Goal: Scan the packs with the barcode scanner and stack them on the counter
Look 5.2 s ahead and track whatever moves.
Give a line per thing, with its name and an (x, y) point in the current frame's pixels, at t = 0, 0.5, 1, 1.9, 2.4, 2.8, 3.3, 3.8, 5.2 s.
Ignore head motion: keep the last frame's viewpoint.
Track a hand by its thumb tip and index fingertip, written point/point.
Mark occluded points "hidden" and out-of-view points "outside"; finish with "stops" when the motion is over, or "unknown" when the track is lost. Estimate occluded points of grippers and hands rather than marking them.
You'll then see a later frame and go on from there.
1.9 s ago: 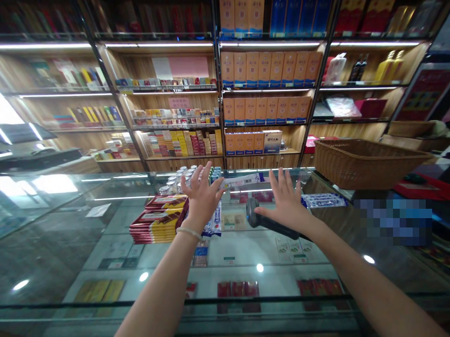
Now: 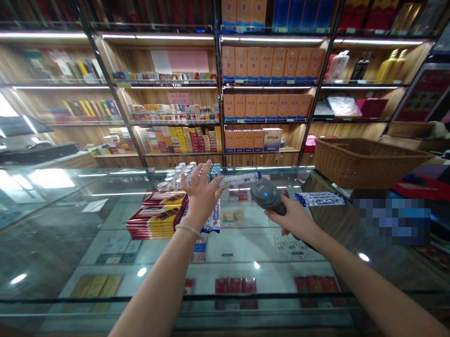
dark gray barcode scanner: (274, 201) (272, 205) (271, 204) (265, 215) (265, 218) (270, 216) stops
blue and white candy pack: (240, 179) (240, 179) (240, 178) (245, 181) (245, 182) (245, 181) (248, 183) (249, 184) (254, 190)
left hand: (223, 185)/(222, 180) (223, 185)/(223, 180) (223, 185)/(223, 180) (227, 188)/(227, 182) (228, 190)/(228, 182) (228, 190)/(228, 183) (229, 190)/(229, 183) (233, 192)/(233, 184) (238, 193)/(239, 188)
right hand: (266, 213)/(266, 206) (264, 217)/(264, 212) (265, 214)/(263, 200) (264, 223)/(263, 210) (265, 226)/(262, 213) (264, 227)/(261, 211) (265, 194)/(270, 176) (266, 192)/(262, 180) (268, 191)/(267, 191)

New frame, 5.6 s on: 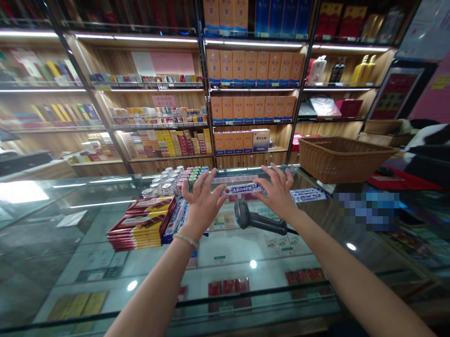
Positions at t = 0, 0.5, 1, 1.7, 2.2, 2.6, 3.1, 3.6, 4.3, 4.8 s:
blue and white candy pack: (242, 188) (254, 180) (300, 176) (313, 185) (312, 189) (313, 190) (313, 190) (312, 189) (311, 189) (307, 193)
left hand: (224, 196)/(224, 189) (233, 188)/(232, 183) (279, 187)/(277, 181) (294, 193)/(292, 188) (295, 198)/(294, 192) (295, 198)/(295, 193) (296, 197)/(296, 194) (294, 195)/(294, 193) (294, 194)/(294, 188) (298, 195)/(294, 181)
right hand: (255, 192)/(255, 183) (263, 182)/(263, 174) (307, 179)/(306, 170) (320, 187)/(317, 181) (318, 194)/(317, 189) (320, 195)/(317, 190) (321, 194)/(316, 187) (320, 192)/(314, 186) (318, 191)/(312, 185) (312, 192)/(308, 177)

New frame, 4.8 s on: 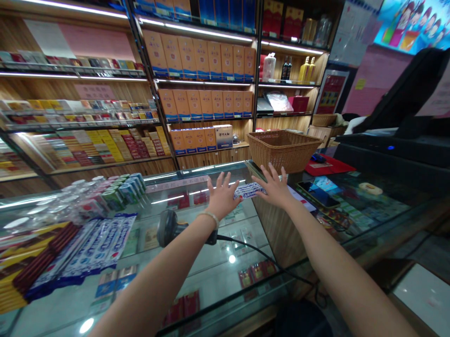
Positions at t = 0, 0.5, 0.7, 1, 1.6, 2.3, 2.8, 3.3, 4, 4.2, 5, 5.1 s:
blue and white candy pack: (120, 239) (120, 239) (120, 239) (120, 239) (120, 239) (120, 239) (120, 239) (120, 239) (120, 252) (122, 252) (137, 247) (138, 246)
left hand: (241, 198)/(239, 183) (242, 196)/(236, 177) (236, 191)/(230, 172) (219, 189)/(216, 170) (161, 201)/(160, 178) (127, 222)/(124, 199) (109, 257)/(115, 225) (118, 266)/(113, 246) (126, 272)/(123, 241) (126, 274)/(124, 246) (127, 278)/(133, 244) (126, 278)/(134, 242)
right hand: (256, 192)/(252, 177) (254, 192)/(251, 176) (249, 191)/(246, 176) (233, 188)/(228, 172) (189, 197)/(186, 179) (178, 206)/(176, 189) (177, 212)/(174, 196) (139, 224)/(128, 209) (139, 230)/(126, 221) (141, 230)/(128, 224) (150, 230)/(138, 231) (151, 229)/(141, 228)

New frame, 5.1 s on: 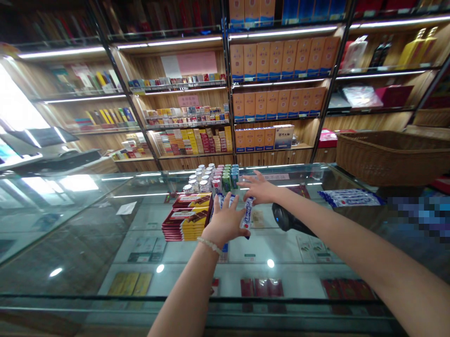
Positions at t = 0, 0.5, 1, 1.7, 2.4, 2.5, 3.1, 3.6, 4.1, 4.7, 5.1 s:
blue and white candy pack: (247, 214) (251, 209) (250, 197) (272, 193) (275, 195) (275, 196) (274, 193) (275, 192) (275, 194) (274, 195) (261, 184)
left hand: (250, 235)/(246, 210) (245, 224)/(241, 217) (239, 204)/(239, 207) (251, 194)/(250, 196) (264, 201)/(261, 192) (263, 201)/(261, 193) (261, 198)/(259, 191) (262, 199)/(260, 193) (261, 197)/(261, 192) (262, 199)/(262, 191) (251, 191)/(248, 185)
right hand: (253, 204)/(244, 202) (259, 199)/(256, 198) (264, 187)/(262, 187) (289, 187)/(289, 191) (290, 191)/(290, 195) (290, 191)/(289, 195) (288, 197)/(288, 187) (292, 194)/(291, 191) (292, 192)/(290, 194) (288, 195)/(285, 193) (279, 223)/(284, 184)

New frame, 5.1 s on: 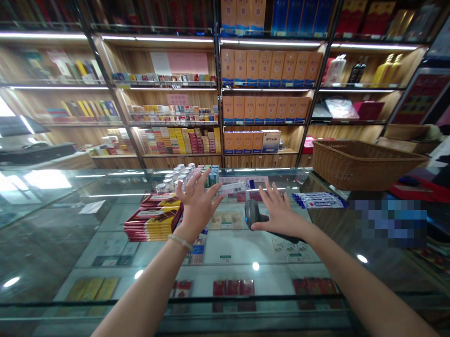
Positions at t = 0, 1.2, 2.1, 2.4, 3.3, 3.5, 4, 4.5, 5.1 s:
dark gray barcode scanner: (266, 222) (263, 201) (246, 221) (246, 220) (254, 213) (254, 213) (255, 216) (255, 217) (261, 220)
blue and white candy pack: (234, 187) (227, 185) (219, 182) (221, 183) (223, 183) stops
left hand: (223, 194)/(221, 188) (217, 194)/(215, 187) (209, 189)/(207, 183) (210, 190)/(208, 183) (212, 190)/(211, 183) stops
right hand: (249, 226)/(258, 187) (262, 214)/(263, 201) (247, 238)/(244, 215) (247, 237)/(246, 216) (257, 221)/(255, 208) (257, 223)/(255, 210) (252, 225)/(254, 211) (251, 227)/(255, 214) (248, 229)/(253, 210)

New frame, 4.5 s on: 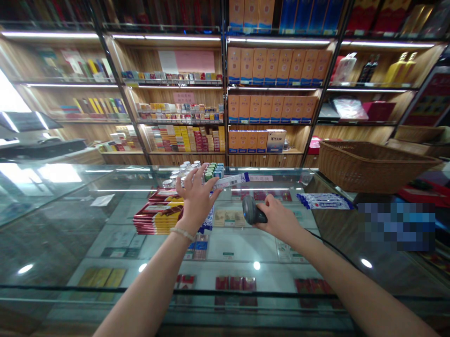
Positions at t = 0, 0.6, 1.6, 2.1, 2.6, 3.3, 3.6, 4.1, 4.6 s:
blue and white candy pack: (230, 181) (230, 181) (252, 196) (252, 197) (251, 197) (251, 194) (262, 183) (318, 184) (334, 188)
left hand: (220, 188)/(219, 181) (220, 188)/(218, 181) (244, 204)/(243, 194) (240, 198)/(236, 199) (242, 201)/(240, 193) (242, 201)/(240, 193) (251, 191)/(250, 181) (301, 194)/(303, 182) (318, 195)/(322, 187)
right hand: (255, 224)/(259, 212) (251, 226)/(257, 208) (265, 197)/(265, 193) (263, 198)/(264, 198) (263, 196)/(263, 197) (262, 197)/(263, 190) (273, 187)/(273, 178) (330, 186)/(329, 180) (345, 190)/(344, 183)

